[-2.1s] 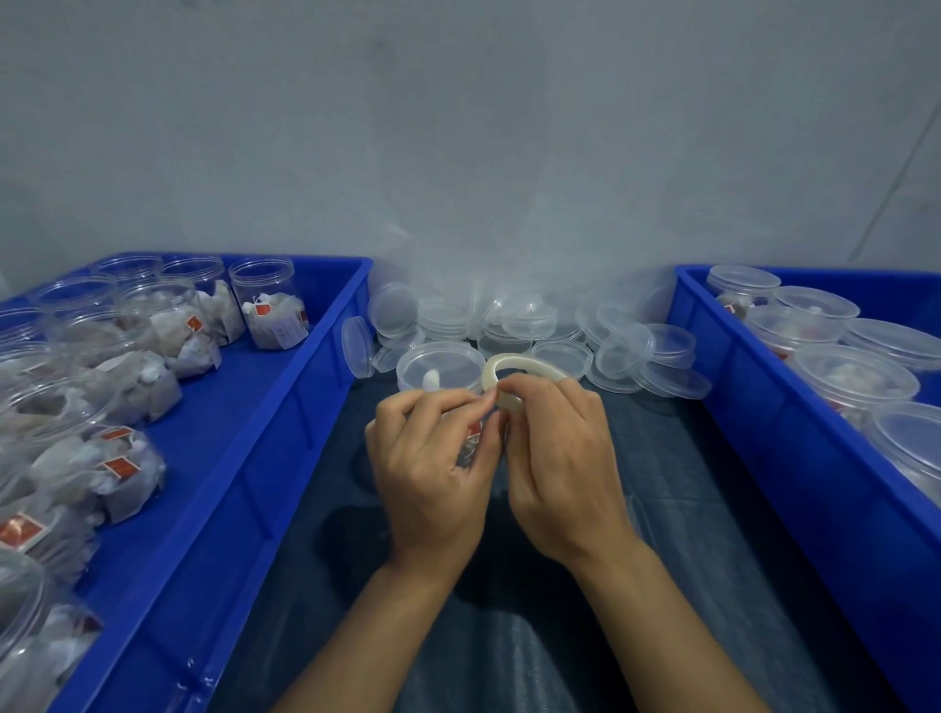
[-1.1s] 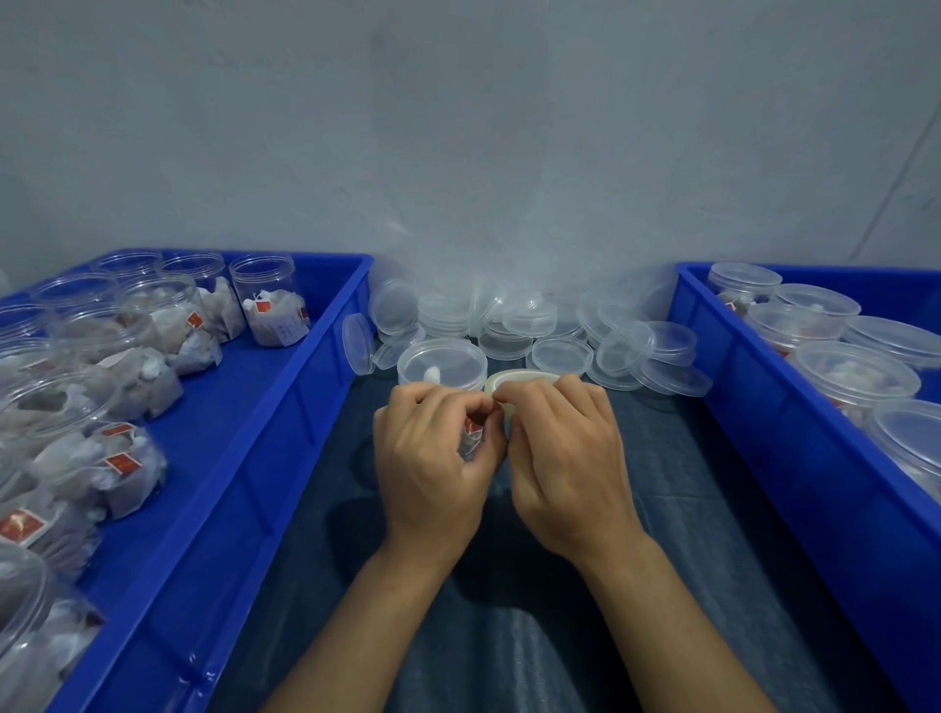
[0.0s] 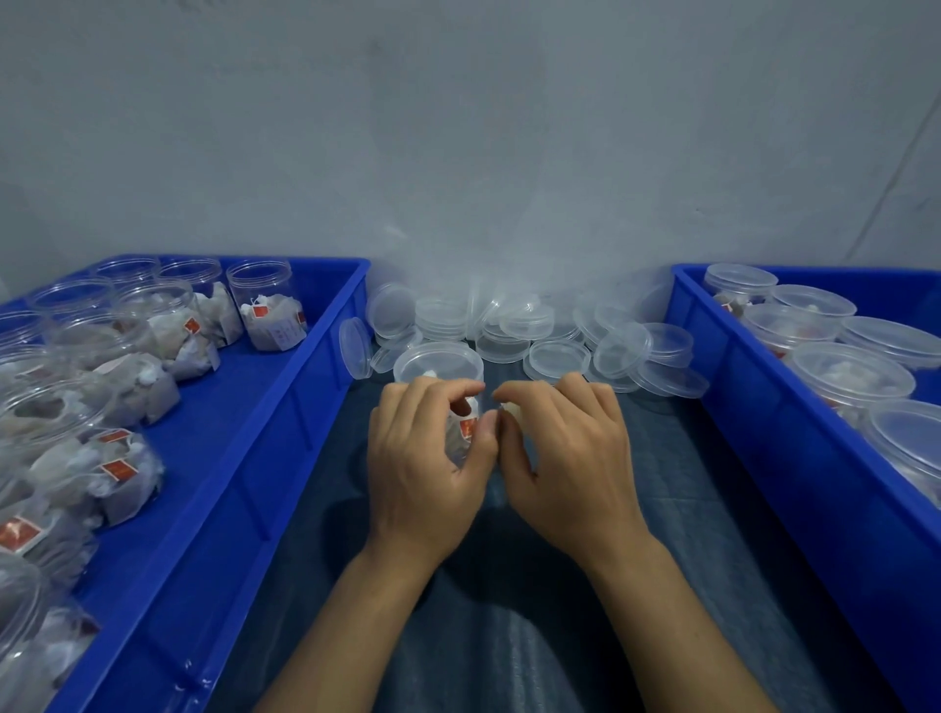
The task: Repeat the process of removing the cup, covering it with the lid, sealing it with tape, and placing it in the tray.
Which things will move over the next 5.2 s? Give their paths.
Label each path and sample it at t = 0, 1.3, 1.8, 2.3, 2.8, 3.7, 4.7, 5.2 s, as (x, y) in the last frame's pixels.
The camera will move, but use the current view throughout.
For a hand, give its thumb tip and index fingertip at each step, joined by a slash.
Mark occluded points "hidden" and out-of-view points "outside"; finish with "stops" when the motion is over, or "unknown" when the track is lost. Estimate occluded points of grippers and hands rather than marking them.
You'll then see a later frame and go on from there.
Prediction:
clear lidded cup of tea bags: (447, 394) (447, 394) (447, 394) (447, 394) (447, 394) (462, 417) (464, 420) (453, 433)
roll of clear tape: (513, 413) (507, 416) (499, 471) (529, 432) (523, 418) (542, 412) (547, 422) (533, 423)
left hand: (487, 408)/(476, 391) (474, 400)/(471, 420) (477, 401)/(472, 416) (481, 407)/(473, 427) (480, 408)/(472, 425) (492, 420)/(420, 333) (495, 415)/(452, 347) (489, 408)/(442, 374)
right hand: (514, 408)/(509, 403) (505, 411)/(498, 398) (490, 416)/(479, 406) (510, 427)/(500, 423) (512, 420)/(498, 412) (522, 410)/(525, 413) (510, 408)/(534, 403) (495, 423)/(526, 397)

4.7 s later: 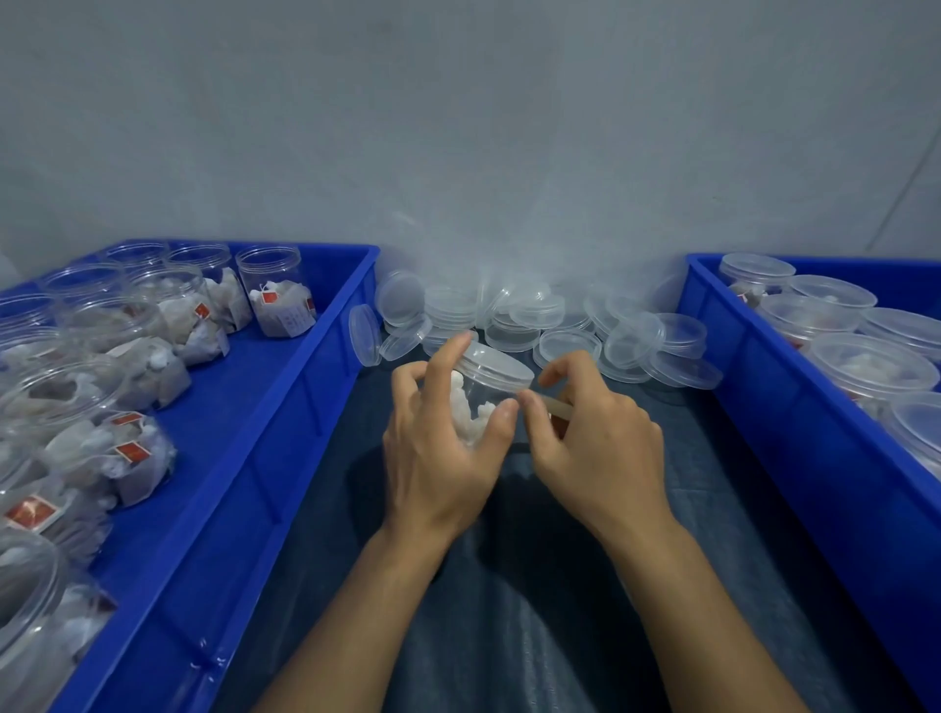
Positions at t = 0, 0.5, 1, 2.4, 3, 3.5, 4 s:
clear lidded cup of tea bags: (478, 406) (468, 418) (466, 420) (467, 418) (466, 422) (477, 446) (481, 451)
roll of clear tape: (560, 410) (547, 411) (541, 397) (531, 403) (539, 384) (549, 383) (556, 398)
left hand: (508, 402)/(465, 333) (503, 394)/(455, 360) (492, 380)/(447, 356) (512, 400)/(446, 353) (505, 395)/(446, 356) (495, 390)/(458, 369) (492, 393)/(453, 364)
right hand: (522, 395)/(546, 390) (507, 410)/(539, 384) (540, 403)/(534, 396) (551, 402)/(535, 396) (537, 391)/(537, 383) (536, 389)/(540, 376) (532, 394)/(524, 372)

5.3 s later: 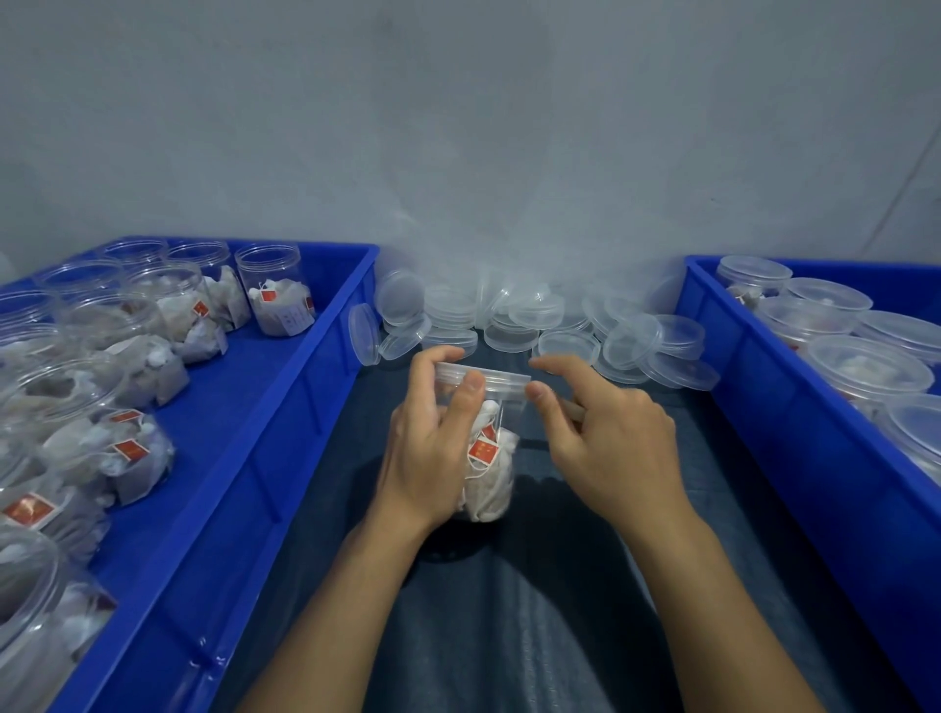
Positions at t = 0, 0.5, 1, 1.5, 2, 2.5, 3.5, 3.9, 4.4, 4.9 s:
clear lidded cup of tea bags: (479, 444) (476, 439) (474, 429) (473, 429) (468, 429) (485, 414) (479, 417) (479, 419) (459, 423) (462, 429)
roll of clear tape: (573, 412) (561, 418) (536, 396) (551, 401) (543, 406) (553, 406) (574, 406) (573, 408) (533, 409) (543, 399)
left hand: (474, 373)/(468, 360) (464, 367)/(437, 352) (460, 362)/(443, 359) (449, 363)/(448, 363) (437, 366)/(443, 362) (524, 416)/(458, 350) (521, 419)/(468, 355) (521, 420)/(471, 360) (492, 380)/(451, 370) (467, 366)/(445, 375)
right hand: (535, 388)/(538, 357) (528, 385)/(517, 356) (538, 401)/(507, 352) (539, 391)/(525, 359) (526, 398)/(514, 362) (535, 399)/(522, 366) (551, 387)/(538, 364) (544, 389)/(540, 371) (511, 398)/(506, 385) (522, 391)/(524, 368)

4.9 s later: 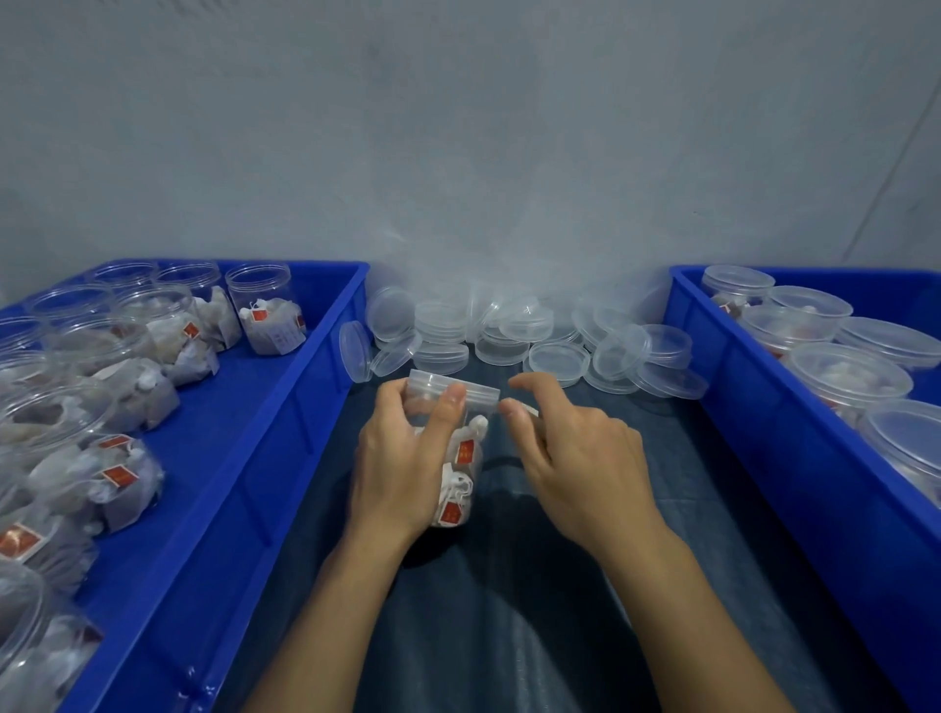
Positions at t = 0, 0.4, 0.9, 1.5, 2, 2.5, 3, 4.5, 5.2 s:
roll of clear tape: (531, 415) (541, 427) (532, 422) (540, 422) (552, 430) (549, 430) (534, 422) (542, 430) (529, 433)
left hand: (455, 385)/(435, 392) (449, 383)/(449, 405) (451, 388)/(429, 375) (458, 389)/(419, 374) (462, 393)/(428, 374) (459, 399)/(440, 379) (468, 395)/(431, 381) (455, 392)/(436, 382) (491, 402)/(433, 367)

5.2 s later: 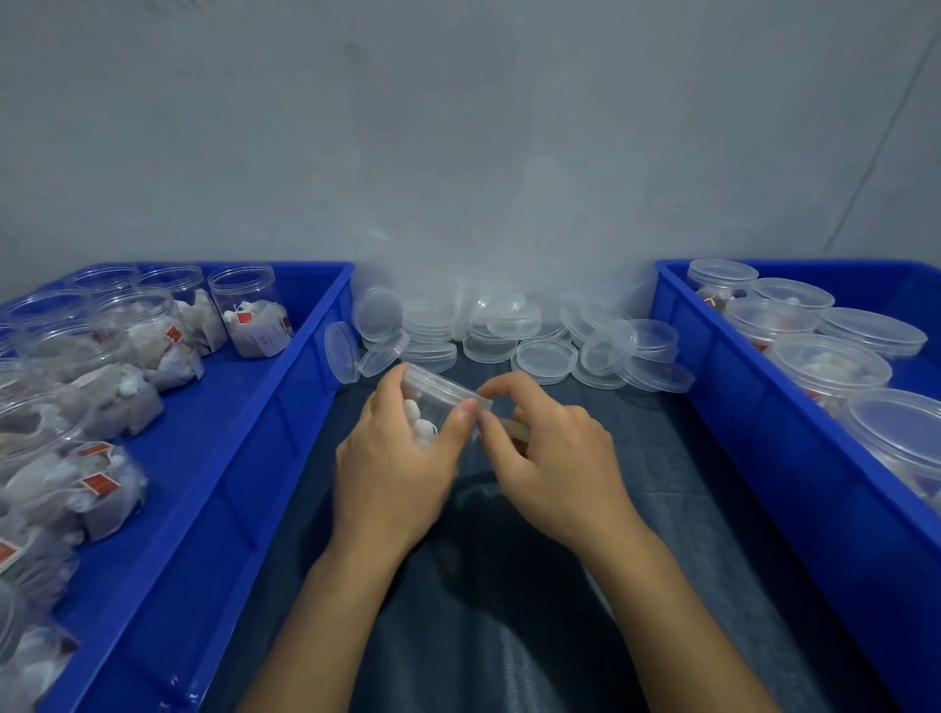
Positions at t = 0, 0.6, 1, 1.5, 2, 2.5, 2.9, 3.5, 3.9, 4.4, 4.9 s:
clear lidded cup of tea bags: (429, 429) (434, 450) (436, 457) (435, 435) (434, 449) (437, 453) (433, 451) (422, 432) (420, 433) (423, 434) (429, 435)
roll of clear tape: (513, 429) (512, 416) (514, 422) (505, 415) (504, 407) (504, 413) (501, 418) (507, 422) (511, 425) (516, 428) (502, 435)
left hand: (474, 399)/(418, 366) (430, 383)/(431, 396) (427, 380)/(441, 403) (461, 394)/(431, 377) (432, 380)/(432, 389) (447, 394)/(426, 382) (440, 401)/(416, 386) (468, 403)/(395, 372) (467, 400)/(389, 362) (473, 408)/(402, 366) (492, 421)/(409, 368)
right hand: (489, 415)/(487, 397) (500, 410)/(488, 384) (495, 410)/(483, 390) (492, 407)/(486, 393) (492, 404)/(480, 377) (481, 407)/(480, 395) (486, 420)/(478, 380) (501, 422)/(479, 420) (500, 420)/(478, 409) (489, 414)/(504, 411) (499, 427)/(504, 461)

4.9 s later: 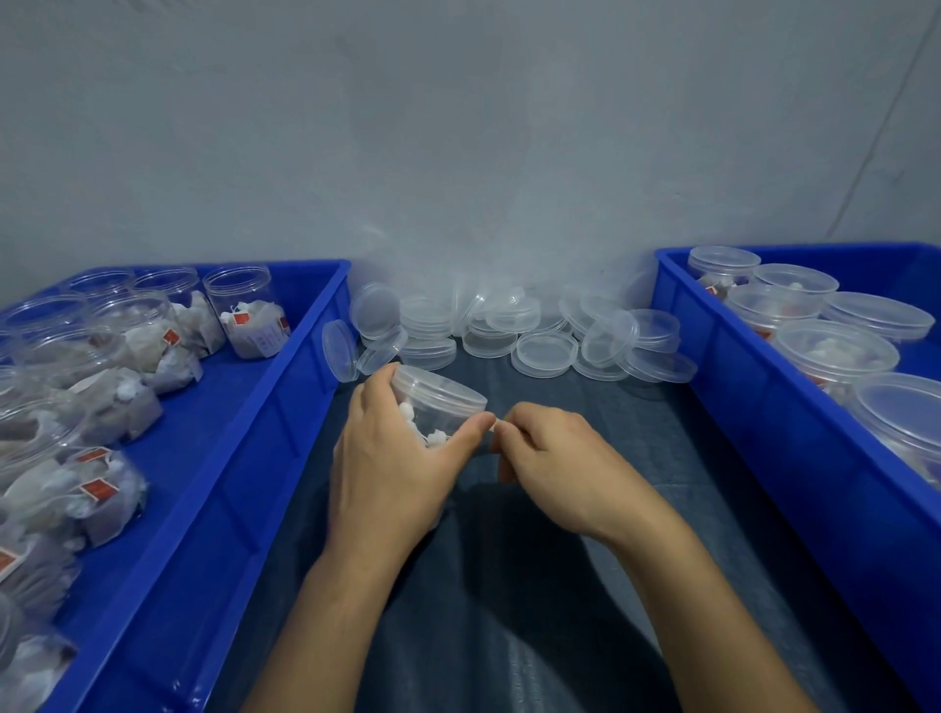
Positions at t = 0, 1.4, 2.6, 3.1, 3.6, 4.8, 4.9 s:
clear lidded cup of tea bags: (428, 432) (430, 464) (463, 462) stops
roll of clear tape: (501, 431) (525, 422) (524, 475) stops
left hand: (492, 417)/(406, 365) (448, 403)/(433, 407) (451, 389)/(451, 398) (452, 387)/(452, 397) (451, 386)/(460, 405) (430, 384)/(463, 408) (434, 381)/(463, 406)
right hand: (499, 422)/(505, 457) (495, 407)/(540, 447) (510, 379)/(488, 353) (481, 396)/(472, 366) (477, 398)/(468, 376) (499, 406)/(472, 365) (505, 409)/(471, 366)

